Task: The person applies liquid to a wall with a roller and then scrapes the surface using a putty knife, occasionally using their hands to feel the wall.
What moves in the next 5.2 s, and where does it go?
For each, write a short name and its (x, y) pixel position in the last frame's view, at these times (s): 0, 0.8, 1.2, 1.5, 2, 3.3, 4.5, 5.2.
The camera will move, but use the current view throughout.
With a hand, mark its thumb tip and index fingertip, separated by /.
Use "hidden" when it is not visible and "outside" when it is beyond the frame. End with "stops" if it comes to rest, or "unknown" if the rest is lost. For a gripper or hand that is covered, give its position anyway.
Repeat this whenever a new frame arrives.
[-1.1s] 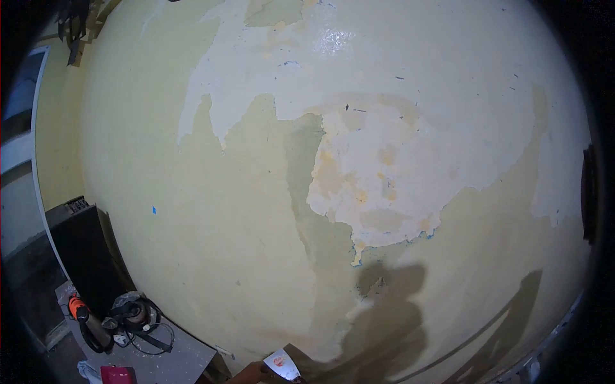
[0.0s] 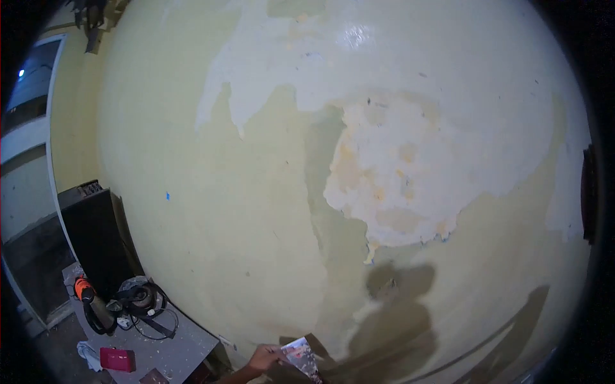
putty knife with dark red handle: (306, 363) (370, 341) (370, 328) (370, 324) (375, 321) (377, 320) (382, 314) (387, 306)
left hand: (289, 351)/(288, 358) (362, 313)/(370, 321) (377, 293)/(385, 299) (379, 291)/(384, 296) (381, 287)/(384, 292) (384, 285)/(387, 291) (392, 279)/(394, 285) (396, 271)/(397, 276)
right hand: outside/(325, 383) (369, 372)/(376, 363) (356, 363)/(366, 353) (354, 361)/(363, 350) (361, 358)/(369, 348) (363, 359)/(371, 348) (371, 354)/(377, 342) (378, 348)/(382, 336)

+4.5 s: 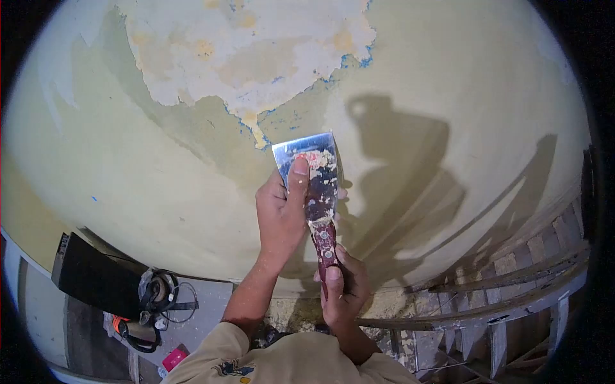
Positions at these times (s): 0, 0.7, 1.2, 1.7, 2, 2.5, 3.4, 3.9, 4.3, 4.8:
putty knife with dark red handle: (320, 213) (320, 201) (319, 192) (324, 188) (325, 175) (392, 178) (454, 115) (456, 70) outside outside
left hand: (302, 159)/(320, 164) (300, 144)/(317, 149) (299, 131)/(317, 138) (299, 123)/(321, 139) (302, 103)/(323, 113) (350, 147)/(363, 152) (339, 178)/(347, 170) (250, 193)/(249, 181) (282, 62)/(279, 51) (280, 52)/(271, 42)
right hand: (334, 272)/(339, 250) (335, 265)/(339, 242) (333, 263)/(339, 237) (343, 258)/(346, 232) (347, 248)/(349, 219) (423, 229)/(431, 217) (528, 76)/(476, 122) (501, 4)/(485, 62) unknown

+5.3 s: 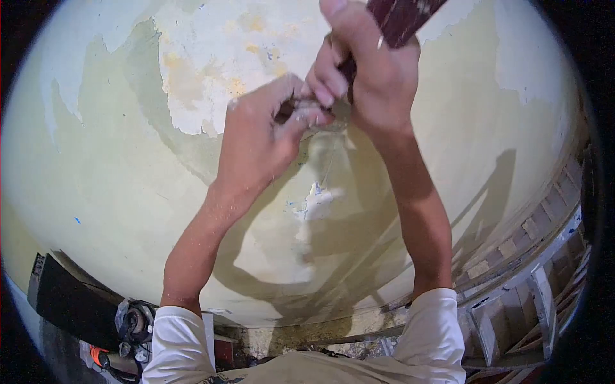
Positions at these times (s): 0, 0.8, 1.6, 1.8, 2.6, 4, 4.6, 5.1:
putty knife with dark red handle: (354, 60) (343, 56) (336, 69) (323, 69) (323, 266) (361, 241) (358, 240) (355, 242)
left hand: (316, 107)/(307, 102) (296, 116)/(291, 108) (300, 127)/(292, 121) (294, 127)/(286, 122) (275, 245)/(263, 227) (323, 229)/(337, 230) (326, 225)/(341, 230) (323, 224)/(335, 229)
right hand: outside/(347, 39) (280, 23)/(315, 70) (280, 51)/(293, 77) (269, 33)/(301, 72) (394, 288)/(374, 276) (388, 269)/(396, 260) (388, 268)/(401, 256) (389, 263)/(399, 255)

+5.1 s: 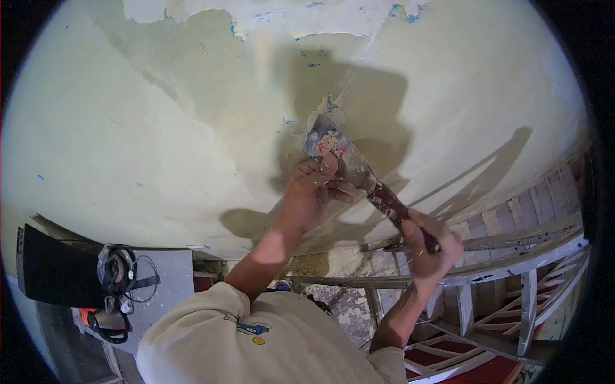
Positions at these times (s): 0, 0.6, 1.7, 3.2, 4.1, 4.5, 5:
putty knife with dark red handle: (367, 182) (329, 186) (322, 180) (328, 162) (382, 169) (395, 167) (399, 162)
left hand: (327, 154)/(340, 162) (300, 149)/(315, 157) (312, 126)/(322, 121) (322, 99)/(327, 103) (339, 128)/(358, 139) (348, 122)/(363, 141) (345, 118)/(359, 140)
right hand: (406, 216)/(419, 209) (354, 240)/(362, 208) (332, 245)/(334, 217) (336, 237)/(338, 201) (413, 216)/(421, 198) (426, 212)/(437, 193) (434, 209)/(442, 195)

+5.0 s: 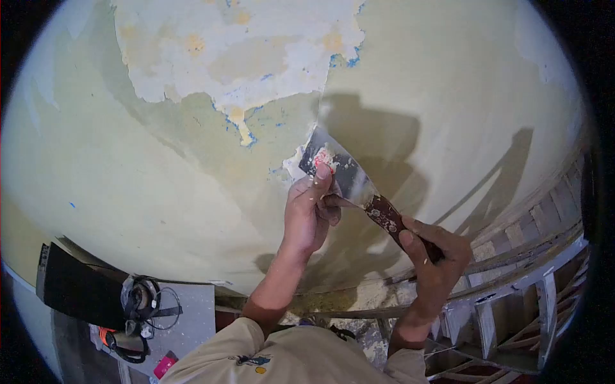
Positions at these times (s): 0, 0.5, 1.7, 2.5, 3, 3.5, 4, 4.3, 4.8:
putty knife with dark red handle: (366, 197) (363, 200) (330, 223) (307, 223) (352, 260) (371, 262) (353, 265) (342, 261) (212, 97)
left hand: (317, 164)/(333, 181) (312, 165)/(329, 172) (304, 176)/(320, 171) (284, 176)/(304, 176) (276, 189)/(259, 150) (225, 124)/(210, 68) (271, 225)/(283, 199) (137, 101)/(113, 63) (219, 144)/(215, 98)
right hand: (402, 236)/(410, 221) (409, 235)/(413, 220) (348, 266)/(352, 242) (311, 278)/(332, 248) (344, 300)/(356, 279) (362, 303)/(372, 282) (355, 307)/(366, 285) (349, 302)/(356, 281) (273, 133)/(280, 100)

